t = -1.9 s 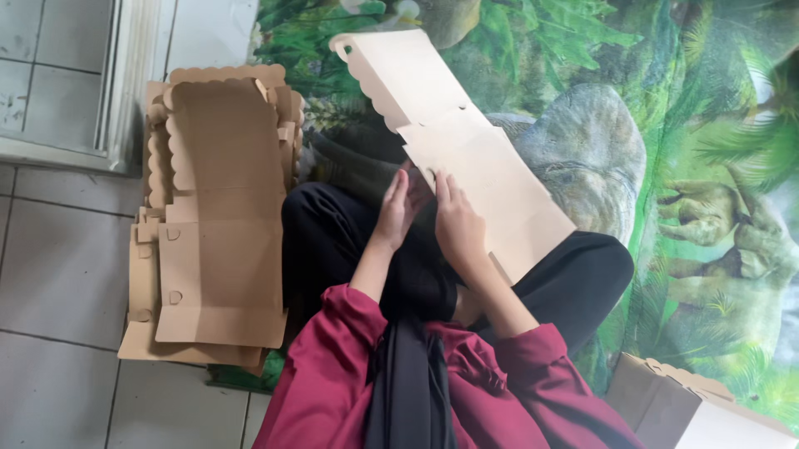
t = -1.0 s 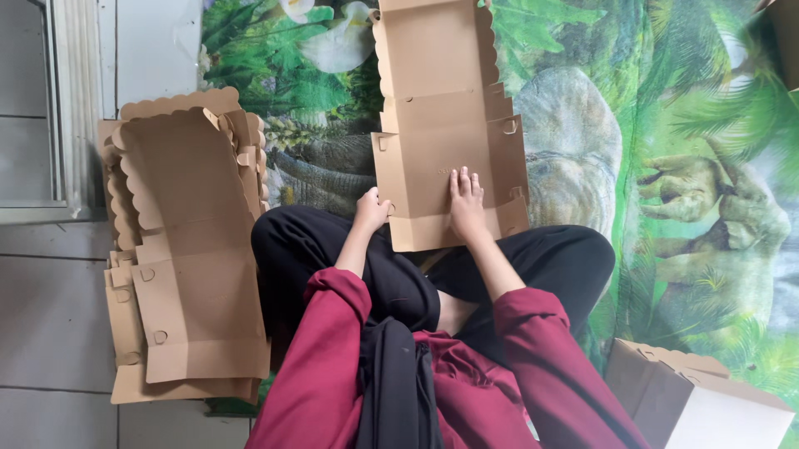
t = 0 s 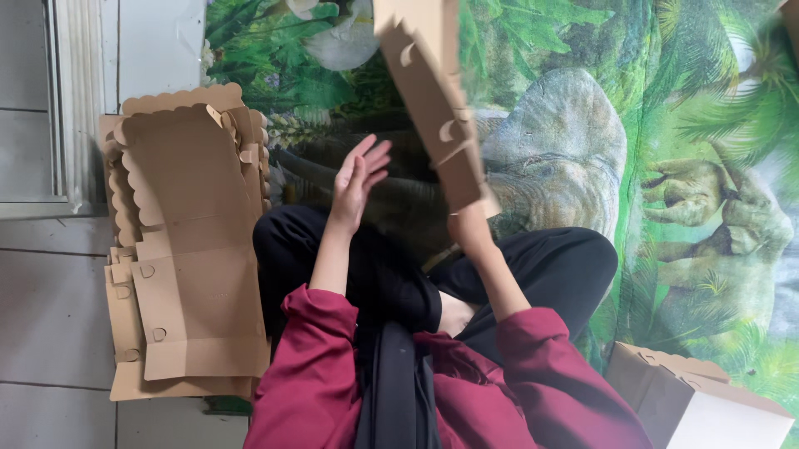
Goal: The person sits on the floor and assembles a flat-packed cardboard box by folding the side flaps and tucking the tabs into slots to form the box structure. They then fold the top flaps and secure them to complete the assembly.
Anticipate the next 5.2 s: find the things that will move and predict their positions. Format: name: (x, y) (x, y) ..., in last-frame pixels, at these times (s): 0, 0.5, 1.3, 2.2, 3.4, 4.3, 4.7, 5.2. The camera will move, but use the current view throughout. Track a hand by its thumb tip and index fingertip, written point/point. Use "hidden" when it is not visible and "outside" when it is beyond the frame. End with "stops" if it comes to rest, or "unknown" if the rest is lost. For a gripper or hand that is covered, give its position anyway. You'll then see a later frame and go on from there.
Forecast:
brown cardboard box with scalloped lid: (434, 94) (443, 93) (446, 105) (448, 109) (445, 107) (448, 107) (442, 97) (441, 100)
left hand: (361, 154)/(372, 137) (403, 187)/(389, 184) (389, 200)/(380, 196) (391, 199)/(372, 185) (412, 183)/(426, 156) (428, 203)/(447, 172) (452, 226)/(468, 203) (457, 221)/(473, 204)
right hand: (445, 204)/(444, 180) (462, 202)/(456, 208) (451, 192)/(437, 162) (460, 191)/(448, 157) (457, 183)/(446, 157) (499, 196)/(518, 185) (500, 183)/(513, 174) (493, 214)/(503, 207)

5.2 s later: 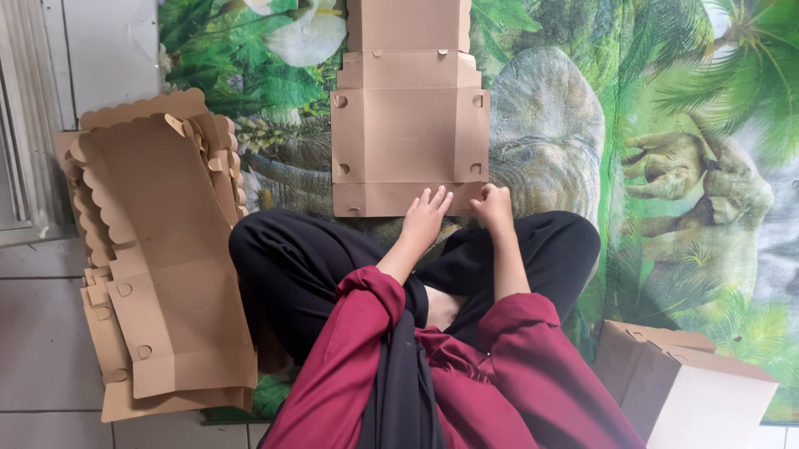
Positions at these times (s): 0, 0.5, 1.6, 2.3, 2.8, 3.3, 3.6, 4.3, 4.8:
brown cardboard box with scalloped lid: (409, 87) (409, 88) (411, 88) (408, 90) (417, 81) (447, 59) (432, 101) (428, 102) (411, 104)
left hand: (436, 212)/(451, 193) (421, 222)/(443, 199) (375, 189)/(355, 188) (355, 197)/(336, 183) (375, 203)/(355, 192) (347, 169)/(359, 170) (374, 196)/(362, 183) (368, 215)/(362, 202) (374, 213)/(370, 206)
right hand: (473, 202)/(482, 194) (459, 209)/(479, 185) (473, 189)/(508, 194) (476, 201)/(497, 185) (457, 188)/(467, 187) (459, 189)/(431, 166) (407, 224)/(388, 205) (495, 200)/(503, 191) (472, 199)/(477, 186)

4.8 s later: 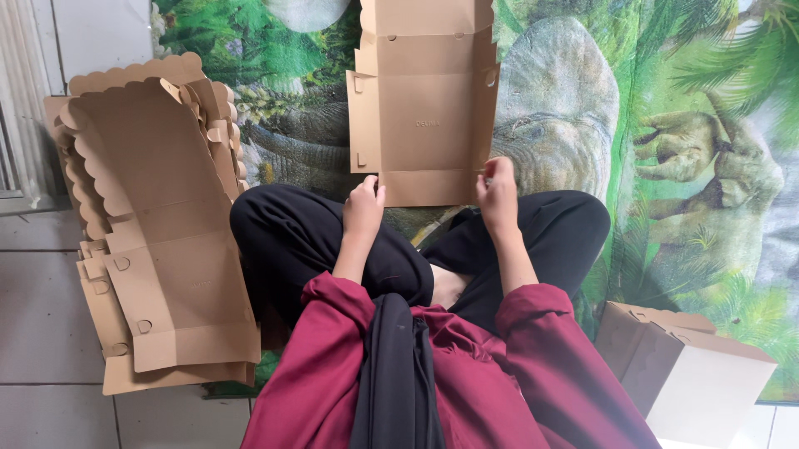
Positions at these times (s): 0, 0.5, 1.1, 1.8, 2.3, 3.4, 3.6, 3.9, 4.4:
brown cardboard box with scalloped lid: (424, 75) (428, 72) (430, 65) (435, 33) (413, 82) stops
left hand: (381, 189)/(377, 183) (396, 221)/(384, 168) (387, 166)/(374, 154) (408, 145)/(405, 141) (406, 211)/(383, 165) (459, 171)/(457, 172) (461, 171)/(458, 172) (457, 176)/(453, 178) (456, 180)/(462, 174)
right hand: (483, 177)/(490, 164) (448, 222)/(460, 158) (464, 180)/(494, 142) (476, 130)/(478, 127) (457, 174)/(459, 177) (463, 177)/(472, 169) stops

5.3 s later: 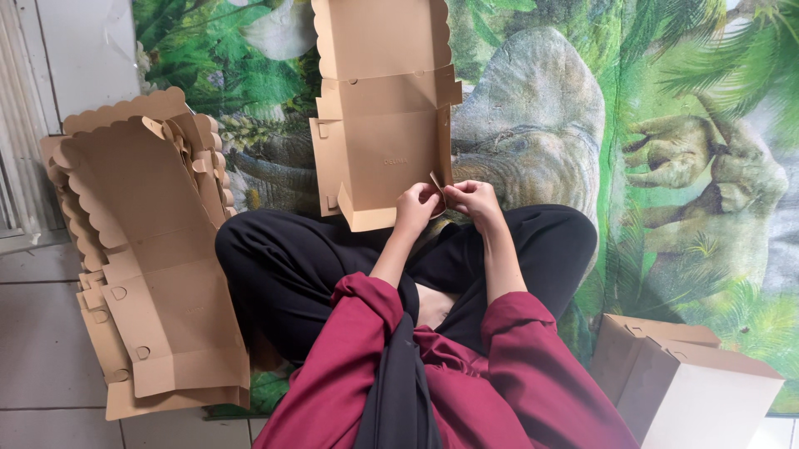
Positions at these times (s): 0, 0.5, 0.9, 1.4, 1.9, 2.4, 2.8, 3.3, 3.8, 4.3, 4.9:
left hand: (439, 197)/(435, 189) (442, 196)/(441, 188) (443, 190)/(443, 188) (422, 182)/(420, 176) (304, 180)/(295, 175) (335, 201)/(322, 189) (342, 205)/(340, 199) (353, 204)/(344, 193) (357, 205)/(348, 194) (354, 205)/(346, 195) (351, 203)/(343, 195)
right hand: (442, 186)/(449, 189) (440, 193)/(450, 194) (451, 190)/(460, 194) (453, 191)/(460, 189) (458, 193)/(458, 197) (356, 225)/(369, 217) (358, 209)/(365, 210) (354, 198)/(362, 199) (357, 202)/(361, 200) (350, 211)/(358, 202) (348, 209)/(356, 200)

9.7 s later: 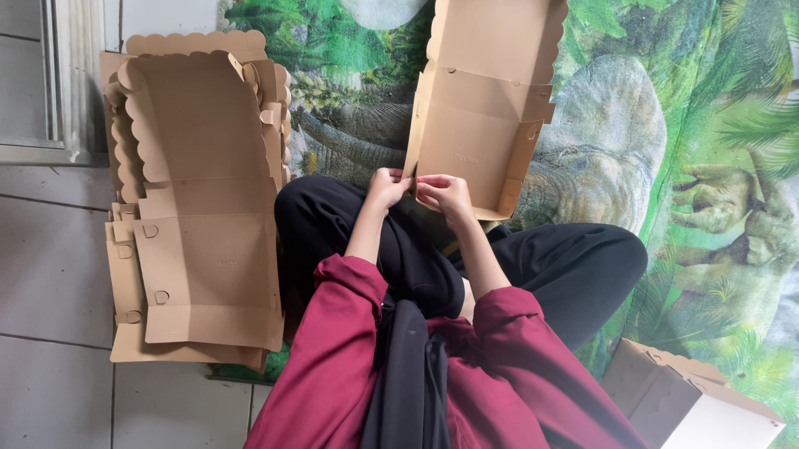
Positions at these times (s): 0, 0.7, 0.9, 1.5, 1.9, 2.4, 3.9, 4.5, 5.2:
brown cardboard box with scalloped lid: (481, 104) (481, 102) (483, 101) (486, 99) (490, 99) (487, 123) (479, 117) (487, 113) (479, 120)
left hand: (412, 178)/(402, 173) (413, 181)/(401, 184) (408, 183)/(403, 182) (412, 183)/(410, 179) (412, 183)/(407, 180) (461, 239)/(453, 227) (429, 125)/(418, 117) (431, 130)/(428, 103) (429, 130)/(422, 121)
right hand: (414, 185)/(420, 179) (411, 179)/(416, 179) (414, 180)/(418, 179) (413, 180)/(416, 178) (424, 182)/(427, 176) (439, 166)/(447, 156) (434, 171)/(433, 157) (431, 182)/(428, 161) (431, 189)/(424, 170)

